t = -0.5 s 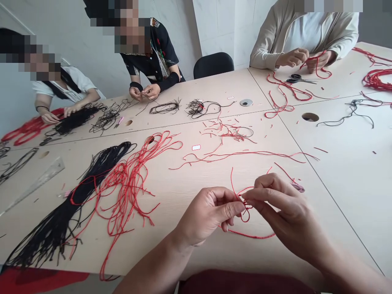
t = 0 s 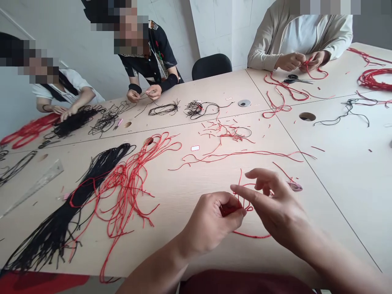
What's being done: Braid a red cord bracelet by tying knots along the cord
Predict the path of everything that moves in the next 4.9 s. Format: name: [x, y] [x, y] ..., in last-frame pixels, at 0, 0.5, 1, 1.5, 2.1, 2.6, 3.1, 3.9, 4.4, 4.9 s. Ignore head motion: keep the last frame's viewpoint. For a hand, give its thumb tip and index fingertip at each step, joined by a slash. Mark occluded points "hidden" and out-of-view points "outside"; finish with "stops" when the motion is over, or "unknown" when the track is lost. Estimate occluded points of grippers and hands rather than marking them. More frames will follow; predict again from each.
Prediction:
red braided cord bracelet: [246, 209] [243, 201] [243, 204] [242, 203] [243, 202] [237, 198] [234, 196] [227, 199] [227, 202] [232, 194]
left hand: [249, 210]/[238, 219] [242, 200]/[237, 208] [243, 203]/[235, 208] [242, 194]/[234, 202] [242, 195]/[234, 204] [238, 188]/[233, 197] [237, 187]/[231, 196] [214, 167]/[208, 180] [207, 169]/[206, 182] [221, 177]/[214, 178]
right hand: [259, 191]/[235, 190] [250, 188]/[242, 194] [244, 189]/[244, 191] [243, 195]/[245, 198] [242, 186]/[245, 189] [241, 191]/[236, 193] [237, 207]/[231, 212] [255, 227]/[242, 242] [251, 233]/[245, 251] [253, 218]/[246, 231]

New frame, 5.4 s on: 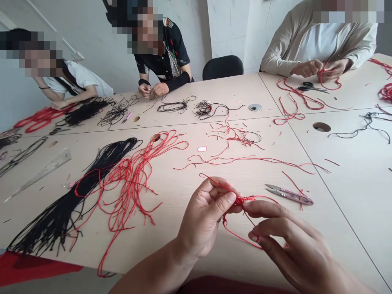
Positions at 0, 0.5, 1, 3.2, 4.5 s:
red braided cord bracelet: [242, 201] [242, 201] [238, 205] [278, 186] [277, 195]
left hand: [240, 192]/[231, 189] [237, 193]/[231, 192] [232, 189]/[224, 188] [275, 181]/[253, 150] [282, 197]/[245, 137]
right hand: [262, 225]/[254, 235] [259, 227]/[251, 240] [258, 240]/[248, 257] [292, 260]/[274, 255] [300, 158]/[299, 167]

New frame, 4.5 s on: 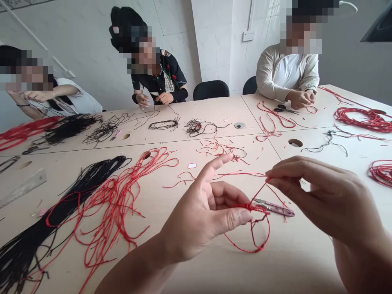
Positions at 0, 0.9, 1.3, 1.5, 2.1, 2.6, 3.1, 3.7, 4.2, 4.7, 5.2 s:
red braided cord bracelet: [256, 211] [250, 202] [244, 198] [246, 199] [248, 199] [251, 201] [250, 204] [248, 208] [252, 209] [264, 216] [266, 221]
left hand: [258, 213]/[229, 157] [251, 206]/[221, 155] [246, 191]/[224, 158] [248, 193]/[223, 156] [245, 196]/[217, 157] [249, 196]/[222, 158] [251, 197]/[224, 159] [252, 200]/[227, 156] [256, 202]/[233, 159] [263, 220]/[257, 177] [261, 237]/[255, 181]
right hand: [272, 176]/[271, 184] [251, 212]/[257, 224] [258, 225]/[235, 228] [259, 213]/[247, 220] [249, 186]/[242, 192] [249, 183]/[251, 181] [251, 187]/[258, 179] [254, 194]/[244, 192] [252, 183]/[252, 191] [263, 170]/[264, 182] [267, 166]/[274, 179]

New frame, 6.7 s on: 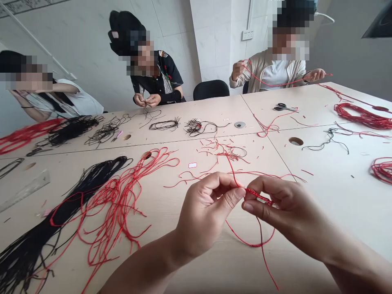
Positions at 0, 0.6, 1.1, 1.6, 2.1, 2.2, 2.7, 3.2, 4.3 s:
red braided cord bracelet: [251, 195] [233, 179] [241, 196] [251, 205] [252, 207] [251, 204] [250, 196] [252, 198] [236, 200]
left hand: [250, 189]/[243, 191] [231, 174]/[225, 176] [235, 185]/[235, 183] [260, 213]/[242, 201] [254, 204]/[241, 173] [252, 202]/[241, 174] [252, 196]/[244, 181] [255, 197]/[242, 184] [240, 183]/[236, 169]
right hand: [239, 198]/[252, 212] [239, 197]/[240, 207] [262, 186]/[257, 192] [261, 192]/[247, 199] [259, 189]/[244, 193] [264, 189]/[248, 191] [251, 182]/[247, 186] [247, 184]/[249, 185] [242, 197]/[240, 209]

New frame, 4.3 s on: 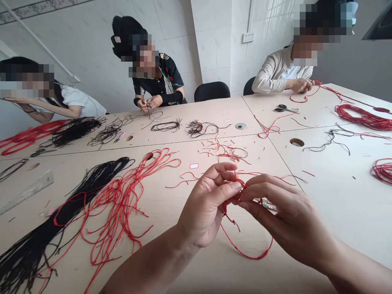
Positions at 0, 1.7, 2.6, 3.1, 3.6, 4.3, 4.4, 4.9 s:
red braided cord bracelet: [238, 199] [221, 193] [244, 204] [241, 215] [247, 206] [251, 212] [253, 220] [248, 205]
left hand: [242, 182]/[238, 169] [200, 157]/[189, 161] [233, 183]/[231, 197] [240, 190]/[232, 218] [232, 199]/[236, 205] [248, 211]/[249, 219] [253, 218]/[249, 225] [255, 210]/[245, 209]
right hand: [244, 197]/[242, 208] [253, 232]/[258, 248] [248, 199]/[257, 219] [253, 222]/[261, 247] [257, 203]/[265, 228] [264, 199]/[247, 190] [260, 195]/[241, 184] [257, 202]/[263, 222]

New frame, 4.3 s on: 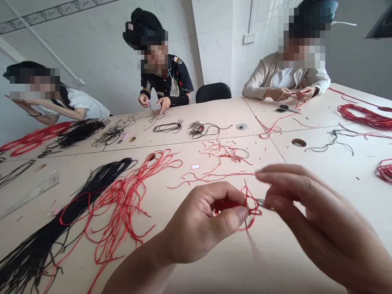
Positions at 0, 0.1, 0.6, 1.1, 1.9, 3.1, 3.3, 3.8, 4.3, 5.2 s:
red braided cord bracelet: [252, 212] [253, 220] [248, 205] [242, 197] [244, 196] [250, 194] [248, 198] [250, 198] [253, 202] [258, 210]
left hand: [249, 211]/[250, 219] [253, 217]/[250, 224] [256, 210]/[245, 209] [242, 186]/[237, 194] [246, 185]/[237, 194] [241, 192]/[246, 198] [242, 189]/[244, 195] [250, 196]/[252, 199] [243, 190]/[245, 192] [249, 207]/[262, 204]
right hand: [264, 199]/[248, 190] [261, 195]/[241, 184] [257, 202]/[263, 222] [248, 211]/[245, 213] [252, 205]/[246, 209] [252, 185]/[248, 201] [247, 191]/[242, 206] [246, 189]/[245, 189] [244, 189]/[240, 193] [244, 187]/[235, 188]

